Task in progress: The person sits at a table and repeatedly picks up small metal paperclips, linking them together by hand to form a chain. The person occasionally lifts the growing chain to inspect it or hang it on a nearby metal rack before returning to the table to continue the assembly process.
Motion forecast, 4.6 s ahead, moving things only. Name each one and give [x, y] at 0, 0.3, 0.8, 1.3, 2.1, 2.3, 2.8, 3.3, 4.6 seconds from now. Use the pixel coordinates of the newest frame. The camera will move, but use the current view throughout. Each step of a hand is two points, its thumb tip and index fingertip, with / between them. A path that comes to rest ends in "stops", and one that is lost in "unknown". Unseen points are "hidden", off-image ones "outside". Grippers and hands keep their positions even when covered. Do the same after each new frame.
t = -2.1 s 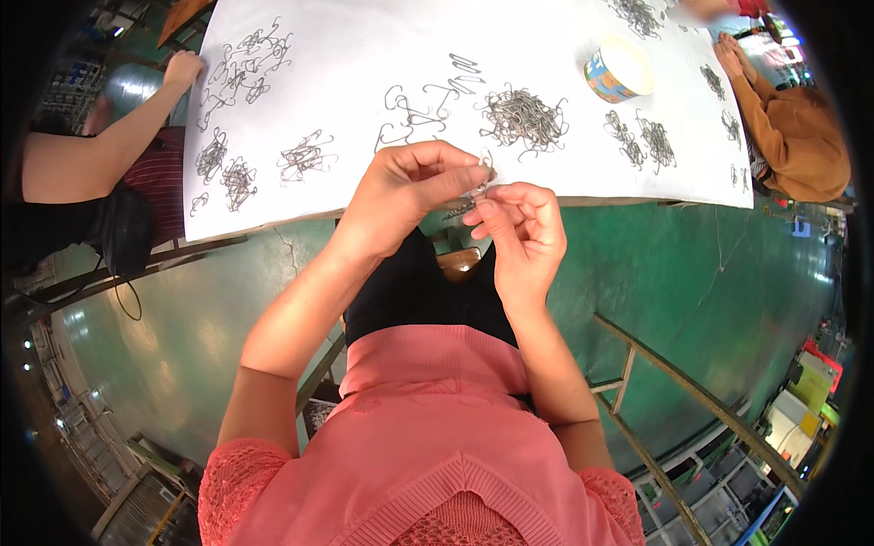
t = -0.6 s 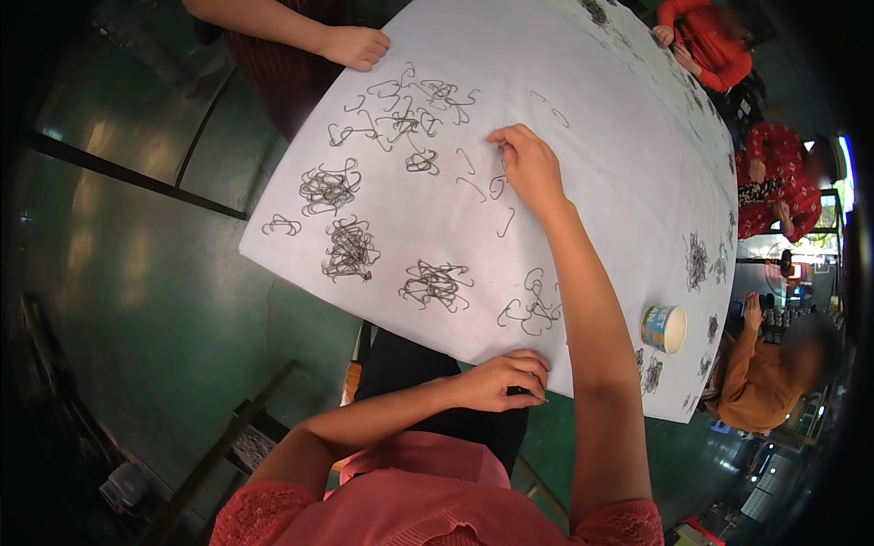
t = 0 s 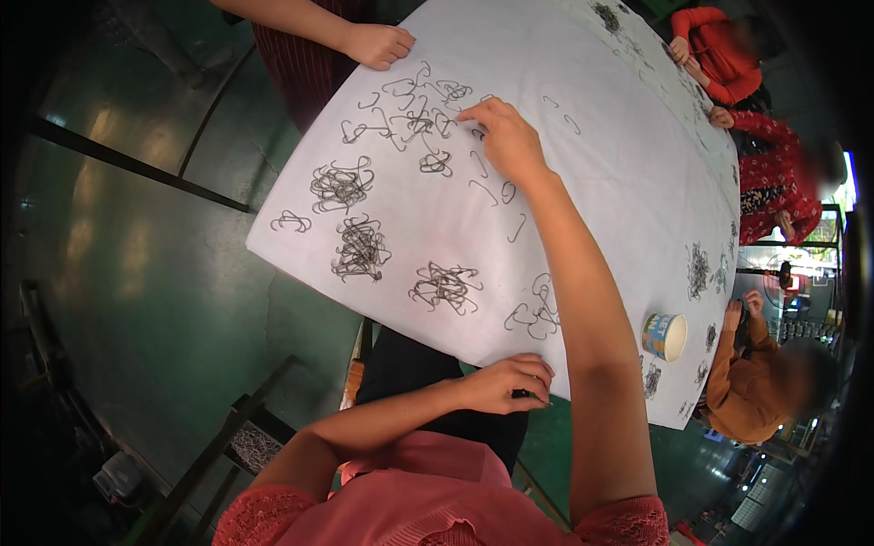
long paperclip chain: hidden hidden hidden hidden [520, 382] [519, 386] [509, 389] [504, 391] [533, 415]
left hand: [538, 407]/[543, 404] [539, 407]/[544, 402] [540, 406]/[542, 404] [538, 404]/[547, 400] [537, 395]/[540, 391] [535, 394]/[539, 390] [520, 395]/[525, 389] [517, 399]/[520, 392] [570, 298]/[575, 292]
right hand: [489, 140]/[463, 122] [485, 146]/[456, 139] [501, 175]/[471, 166] [448, 165]/[448, 161] [544, 250]/[543, 249] [567, 285]/[564, 283] [541, 318]/[543, 313] [515, 262]/[521, 260] [540, 423]/[542, 422]

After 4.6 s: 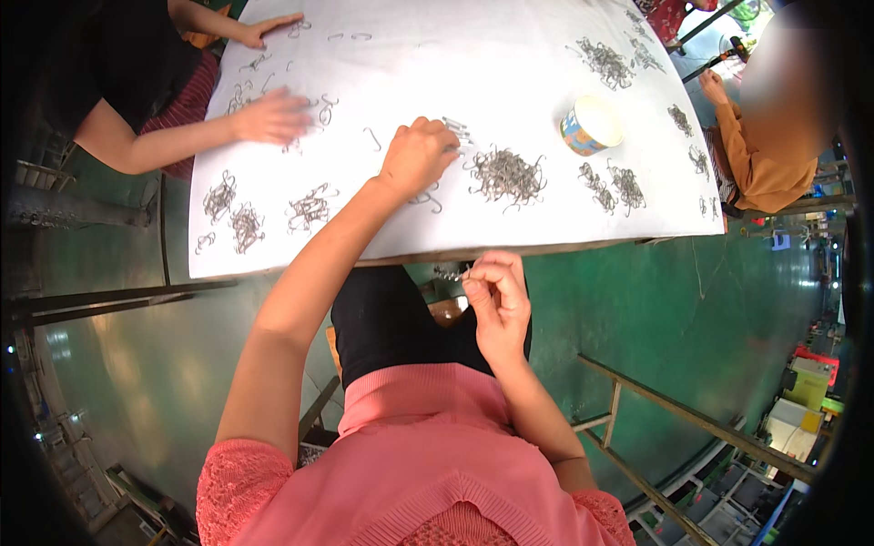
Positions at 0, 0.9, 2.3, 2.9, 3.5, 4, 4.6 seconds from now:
long paperclip chain: [451, 273] [459, 263] [435, 274] [455, 275] [468, 267] [498, 252] [514, 232]
small bunch of silver paperclips: [456, 130] [456, 130] [456, 130] [456, 130] [456, 130] [461, 142] [452, 61]
left hand: [452, 156]/[453, 149] [460, 235]/[461, 227] [430, 264]/[432, 253] [451, 264]/[455, 253] [445, 157]/[454, 143] [456, 150]/[466, 139] [442, 67]/[454, 51]
right hand: [466, 279]/[469, 277] [460, 271]/[463, 266] [472, 249]/[471, 249] [464, 259]/[470, 257] [475, 278]/[484, 272] [502, 271]/[513, 263] [523, 249]/[535, 241]

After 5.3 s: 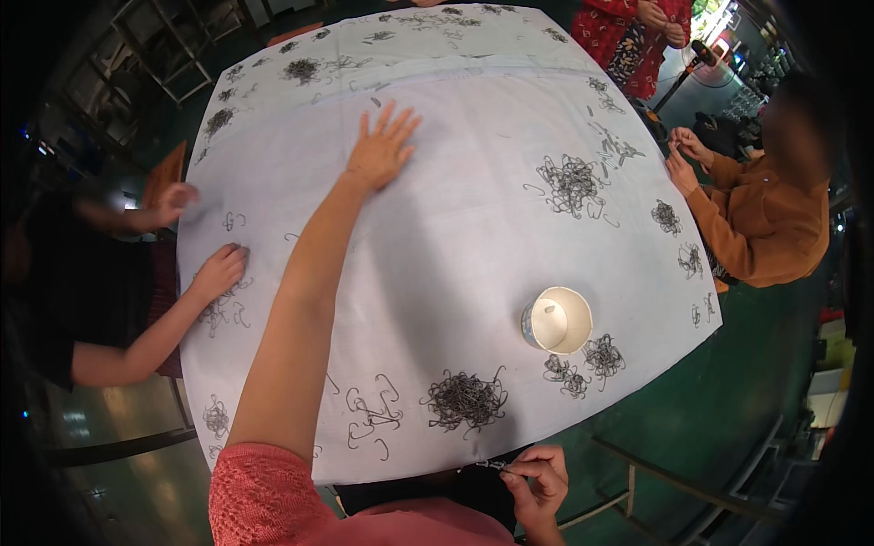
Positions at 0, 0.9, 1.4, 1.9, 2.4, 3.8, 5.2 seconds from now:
long paperclip chain: [486, 465] [557, 500] outside outside outside hidden hidden
left hand: [413, 153]/[420, 124] [512, 432]/[537, 424] [558, 416]/[591, 402] [552, 399]/[592, 388] [555, 395]/[587, 391] [545, 375]/[570, 374] [546, 367]/[573, 369]
right hand: [502, 472]/[508, 470] [609, 507]/[608, 506] unknown

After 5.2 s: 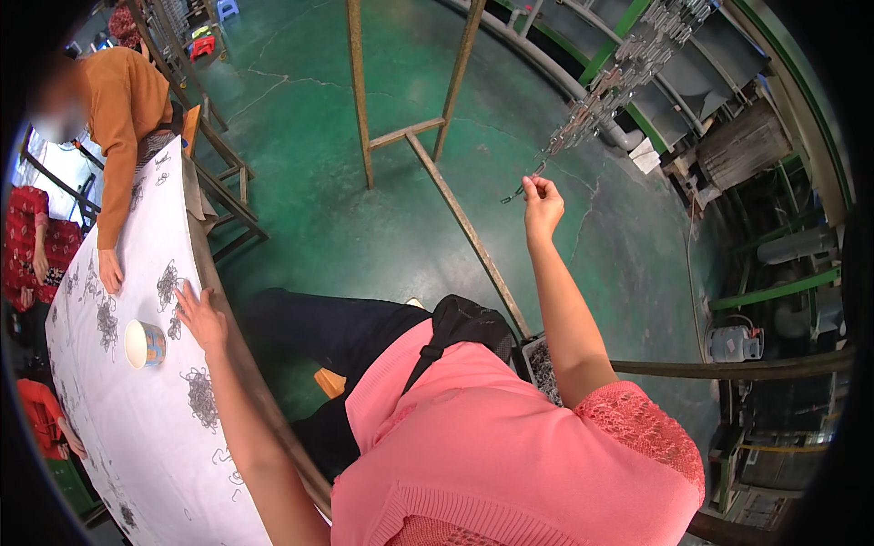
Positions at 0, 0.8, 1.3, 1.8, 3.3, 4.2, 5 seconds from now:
short paperclip chain: [516, 192] [518, 196] [400, 171] hidden [120, 504] [113, 477] [146, 524]
left hand: [211, 318]/[208, 291] [215, 310]/[212, 292] [208, 331]/[188, 316] [308, 497]/[286, 498] [312, 501]/[298, 504] [316, 497]/[298, 499] unknown
right hand: [525, 178]/[529, 182] [530, 177]/[533, 179] [411, 148]/[414, 149] [137, 367]/[136, 359] [114, 508]/[112, 501] [106, 482]/[104, 474] [140, 531]/[138, 524]

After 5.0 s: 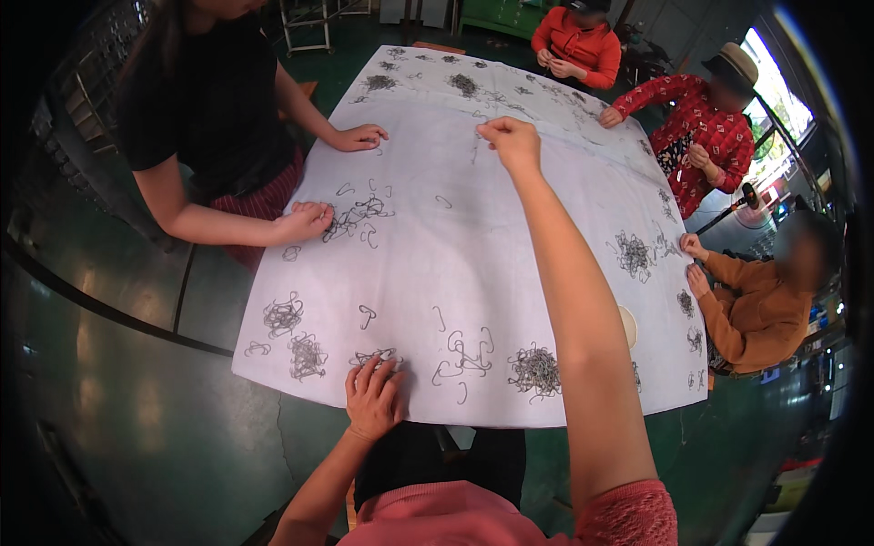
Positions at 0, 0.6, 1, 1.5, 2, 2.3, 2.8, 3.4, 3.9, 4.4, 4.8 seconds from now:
short paperclip chain: [477, 146] [540, 147] [549, 148] [563, 150] [584, 163] [590, 165] [595, 167] [592, 148] [595, 142] [640, 160] [651, 166]
right hand: [477, 129]/[483, 132] [548, 126]/[552, 132] [557, 126]/[561, 133] [572, 132]/[576, 136] [598, 137]/[598, 141] [605, 140]/[606, 144] [610, 142]/[611, 147] [604, 130]/[606, 134] [610, 125]/[612, 128] [652, 143]/[655, 147] [664, 150]/[666, 155]

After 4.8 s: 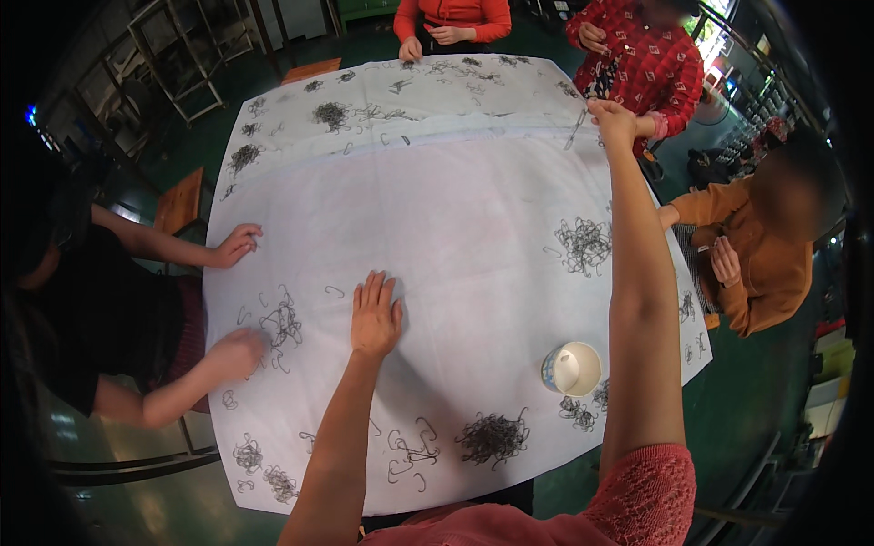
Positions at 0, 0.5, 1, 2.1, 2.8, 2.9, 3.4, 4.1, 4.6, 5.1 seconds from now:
left hand: [397, 303]/[393, 280] [397, 303]/[392, 281] [397, 303]/[392, 281] [399, 300]/[392, 277] [374, 380]/[357, 346] [358, 431]/[338, 407] [362, 474]/[353, 467] [376, 479]/[385, 474] [364, 487]/[362, 484] [378, 485]/[381, 477]
right hand: [587, 101]/[592, 105] [595, 97]/[598, 99] [602, 94]/[607, 98] [677, 150]/[678, 135] outside [613, 490]/[612, 480] [542, 410]/[538, 401] [541, 412]/[537, 403] [461, 437]/[455, 431] [375, 407]/[379, 392]

